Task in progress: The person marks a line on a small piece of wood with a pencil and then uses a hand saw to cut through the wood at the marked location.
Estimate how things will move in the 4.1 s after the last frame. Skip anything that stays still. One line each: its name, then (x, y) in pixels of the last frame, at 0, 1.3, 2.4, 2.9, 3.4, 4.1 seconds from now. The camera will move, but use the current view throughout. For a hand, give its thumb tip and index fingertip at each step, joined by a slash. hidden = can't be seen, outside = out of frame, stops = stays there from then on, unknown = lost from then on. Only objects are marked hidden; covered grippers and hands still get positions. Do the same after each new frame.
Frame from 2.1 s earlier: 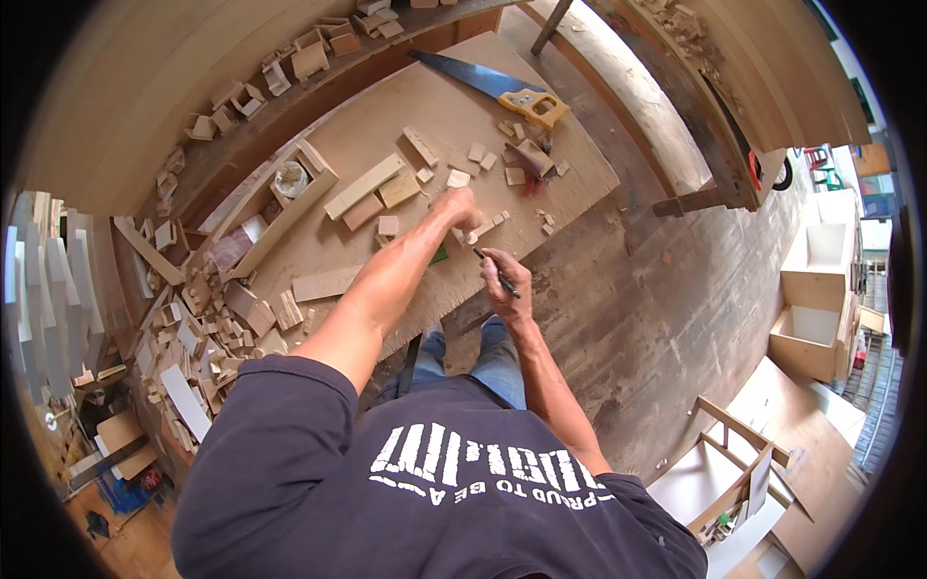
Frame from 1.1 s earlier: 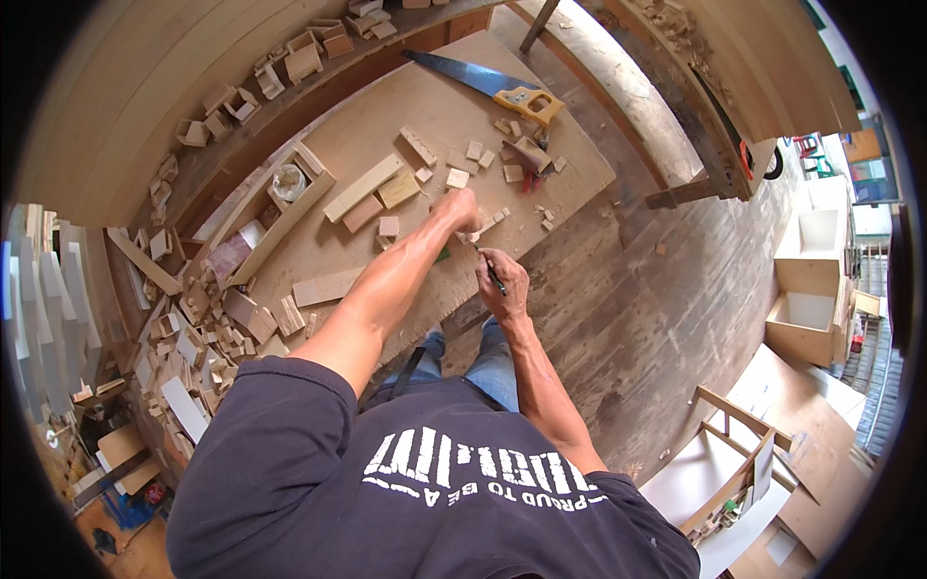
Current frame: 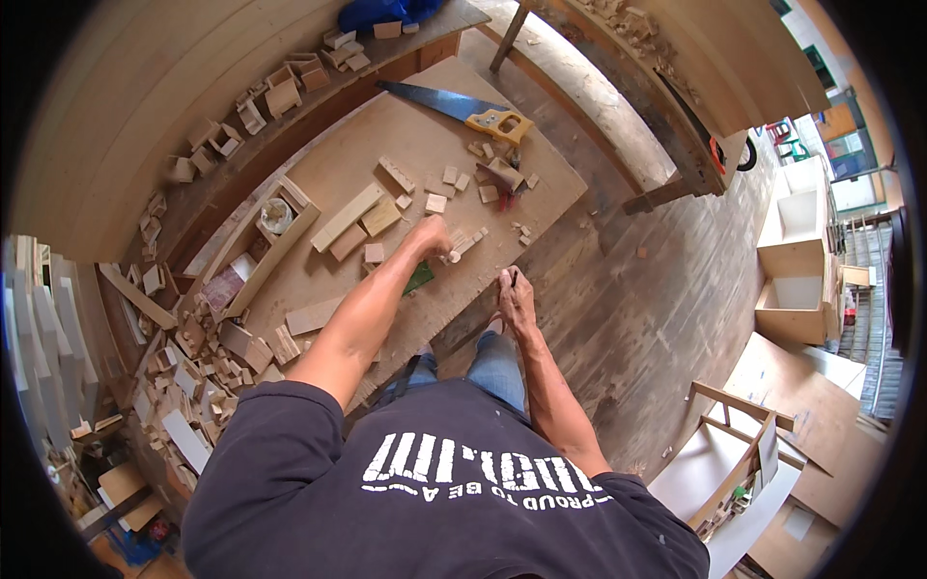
dark green pencil: (513, 278) (482, 221) (490, 227) (492, 260) (497, 264) (503, 249)
narrow notched wood block: (468, 243) (449, 252) (464, 269) (433, 277) (433, 279) (442, 281)
left hand: (444, 250)/(439, 243) (439, 270)/(421, 268) (486, 268)/(458, 266) (459, 274)/(427, 264) (439, 273)/(430, 265) (437, 278)/(439, 270)
right hand: (499, 273)/(497, 281) (483, 233)/(471, 221) (487, 236)/(479, 240) (501, 267)/(490, 266) (506, 275)/(499, 270) (511, 260)/(504, 256)

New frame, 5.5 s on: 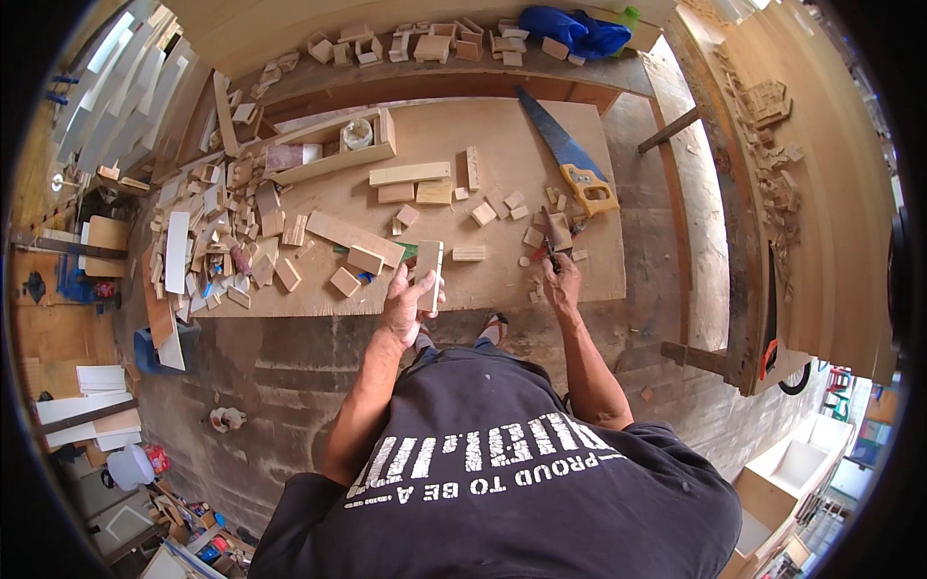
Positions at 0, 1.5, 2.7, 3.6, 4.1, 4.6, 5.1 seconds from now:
dark green pencil: (550, 256) (333, 198) (381, 244) (434, 198) (364, 250) (367, 251) (437, 166)
narrow notched wood block: (430, 275) (266, 243) (334, 193) (319, 197) (317, 196) (316, 195) (327, 204)
flat plywood strip: (355, 239) (303, 186) (396, 231) (376, 244) (360, 236) (360, 236) (364, 250)
left hand: (432, 272)/(429, 262) (257, 242)/(262, 224) (330, 210)/(321, 189) (314, 217)/(307, 194) (312, 217)/(304, 194) (312, 216)/(303, 192) (318, 227)/(313, 201)
right hand: (547, 259)/(549, 262) (323, 208)/(326, 174) (386, 257)/(394, 201) (399, 163)/(390, 170) (360, 263)/(358, 204) (367, 262)/(358, 204) (427, 117)/(392, 141)

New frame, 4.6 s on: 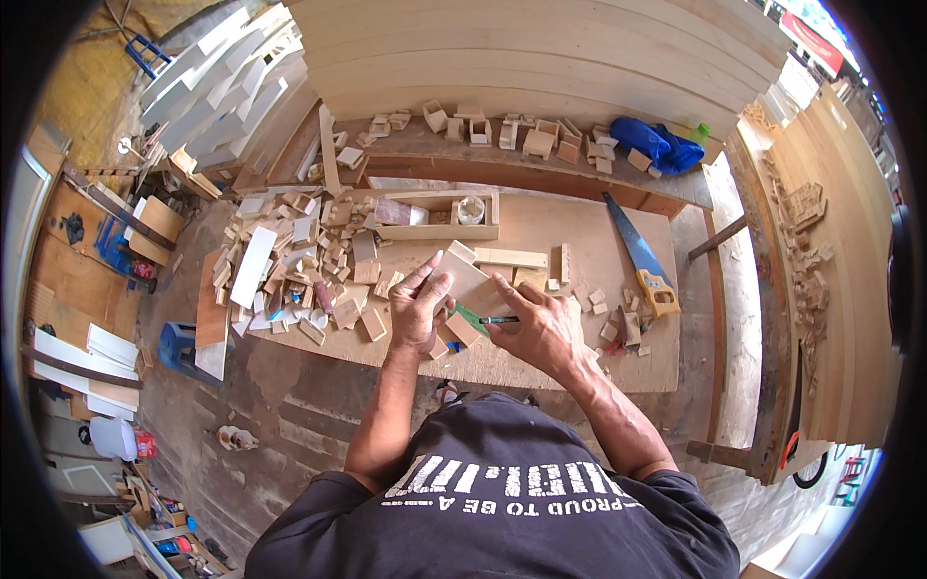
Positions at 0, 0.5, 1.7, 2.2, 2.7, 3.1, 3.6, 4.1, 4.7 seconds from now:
dark green pencil: (498, 320) (596, 262) (526, 201) (517, 204) (553, 282) (527, 341) (513, 334) (509, 336) (515, 346)
narrow notched wood block: (453, 259) (468, 270) (470, 271) (466, 274) (468, 263) (459, 242) (448, 241) (443, 245) (449, 249)
flat plywood strip: (500, 305) (504, 318) (486, 318) (483, 321) (488, 315) (494, 297) (481, 297) (476, 300) (477, 304)
left hand: (448, 277)/(439, 253) (458, 288)/(452, 263) (474, 290)/(483, 262) (470, 292)/(478, 266) (463, 281)/(466, 255) (448, 262)/(446, 238) (435, 254)/(433, 234) (428, 260)/(427, 243) (434, 262)/(434, 245)
right hand: (495, 330)/(499, 277) (606, 225)/(552, 232) (497, 233)/(505, 248) (491, 236)/(500, 252) (534, 274)/(523, 269) (518, 324)/(519, 292) (508, 320)/(504, 292) stops

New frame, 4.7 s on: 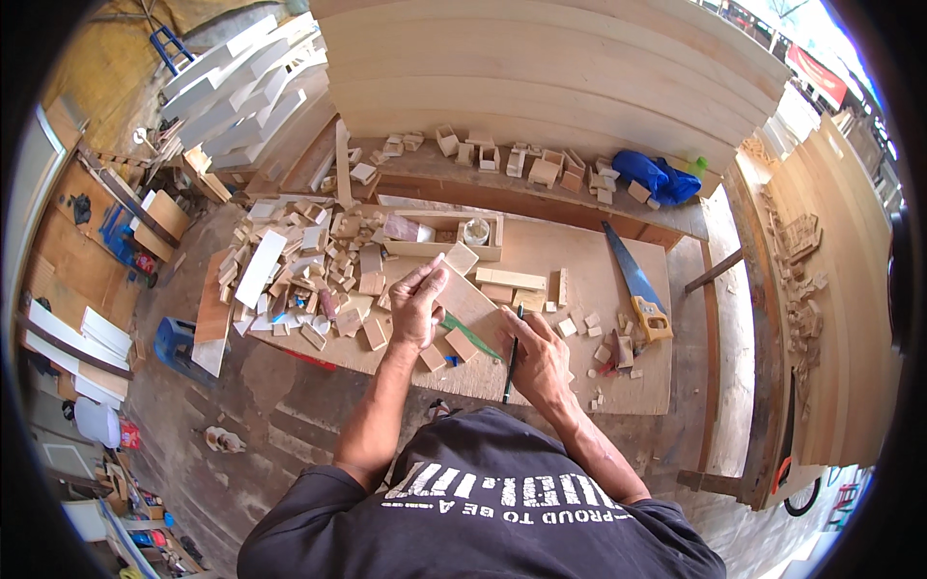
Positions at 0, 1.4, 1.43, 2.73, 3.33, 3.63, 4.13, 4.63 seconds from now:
dark green pencil: (513, 355) (610, 256) (593, 251) (512, 359) (490, 339) (498, 340) (507, 348) (503, 349)
narrow notched wood block: (456, 262) (498, 287) (498, 289) (441, 245) (434, 248) stops
left hand: (441, 273)/(442, 257) (495, 298)/(494, 289) (495, 298)/(494, 289) (425, 251)/(425, 240) (417, 256)/(419, 249) stops
right hand: (504, 335)/(505, 310) (580, 249)/(565, 247) (571, 250)/(557, 249) (497, 333)/(503, 318) (497, 327)/(492, 311) (498, 326)/(492, 312) (497, 330)/(494, 320) (491, 330)/(491, 317)

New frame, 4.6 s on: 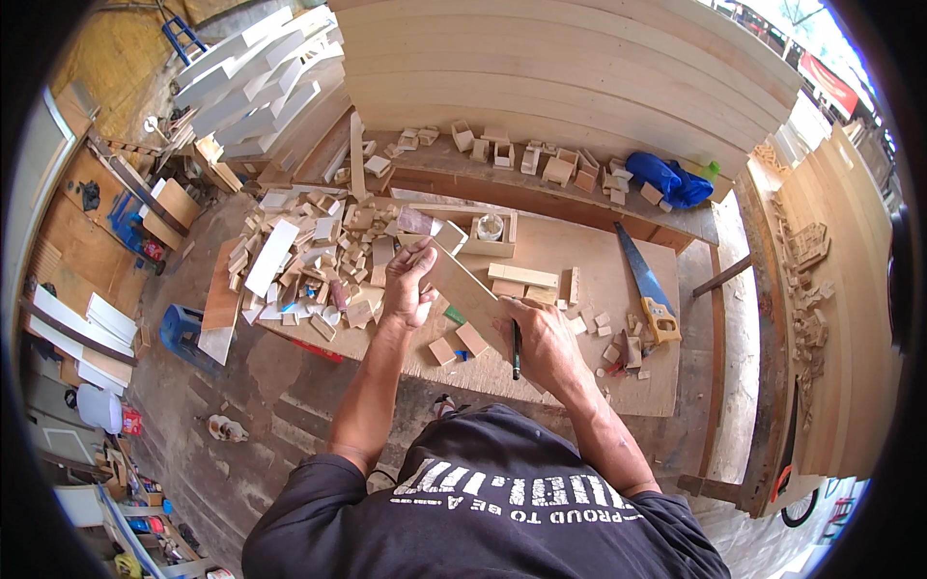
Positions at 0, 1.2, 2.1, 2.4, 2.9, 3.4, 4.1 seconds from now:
dark green pencil: (517, 343) (568, 215) (564, 210) (561, 216) (570, 327) (607, 329) (555, 337)
narrow notched wood block: (446, 242) (494, 255) (494, 250) (494, 258) (490, 242) stops
flat plywood strip: (478, 303) (495, 304) (491, 294) (492, 301) (510, 296) (556, 281) (522, 302)
left hand: (431, 253)/(428, 241) (498, 269)/(496, 259) (498, 266)/(498, 253) (497, 271)/(498, 258) (485, 249)/(480, 242) (477, 255)/(483, 230) (476, 260)/(468, 240)
right hand: (506, 324)/(506, 311) (527, 228)/(530, 240) (524, 228)/(523, 239) (524, 230)/(524, 241) (539, 299)/(537, 295) (583, 312)/(583, 304) (547, 315)/(553, 315)

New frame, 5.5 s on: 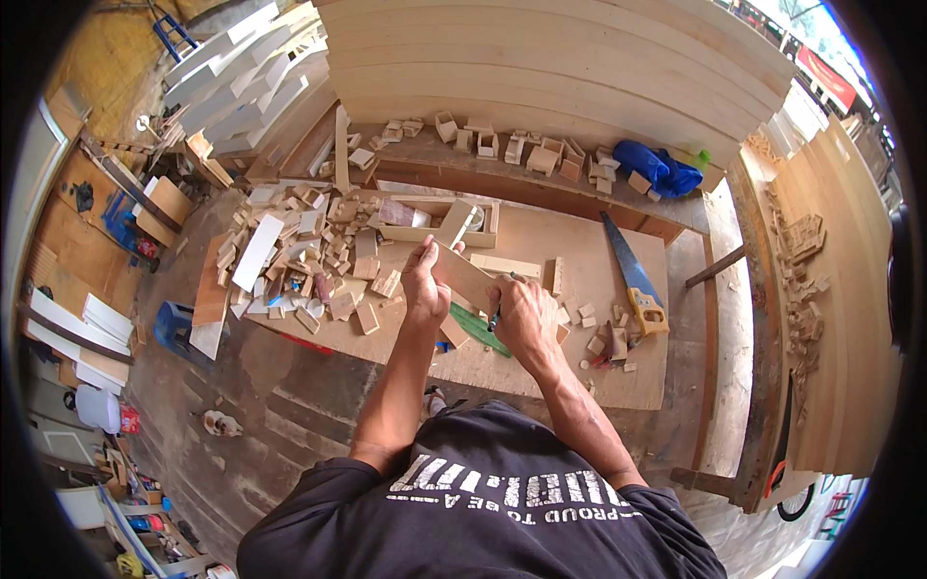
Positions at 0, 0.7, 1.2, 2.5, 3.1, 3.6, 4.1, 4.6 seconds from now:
dark green pencil: (497, 311) (487, 317) (485, 320) (545, 268) (526, 217) (529, 215) (577, 227) (526, 317)
narrow notched wood block: (452, 229) (441, 228) (438, 230) (469, 237) (469, 263) (472, 259) (474, 246) (468, 213)
flat plywood strip: (479, 288) (470, 289) (467, 292) (468, 299) (456, 305) (459, 300) (463, 300) (479, 278)
left hand: (431, 245)/(430, 237) (421, 247)/(420, 236) (417, 249)/(416, 238) (450, 252)/(444, 235) (471, 270)/(468, 252) (476, 266)/(473, 249) (469, 256)/(465, 239) (415, 226)/(446, 214)
right hand: (497, 293)/(500, 294) (490, 303)/(491, 299) (486, 305)/(489, 301) (525, 258)/(521, 246) (488, 237)/(492, 245) (493, 235)/(495, 241) (527, 217)/(513, 217) (508, 294)/(510, 278)

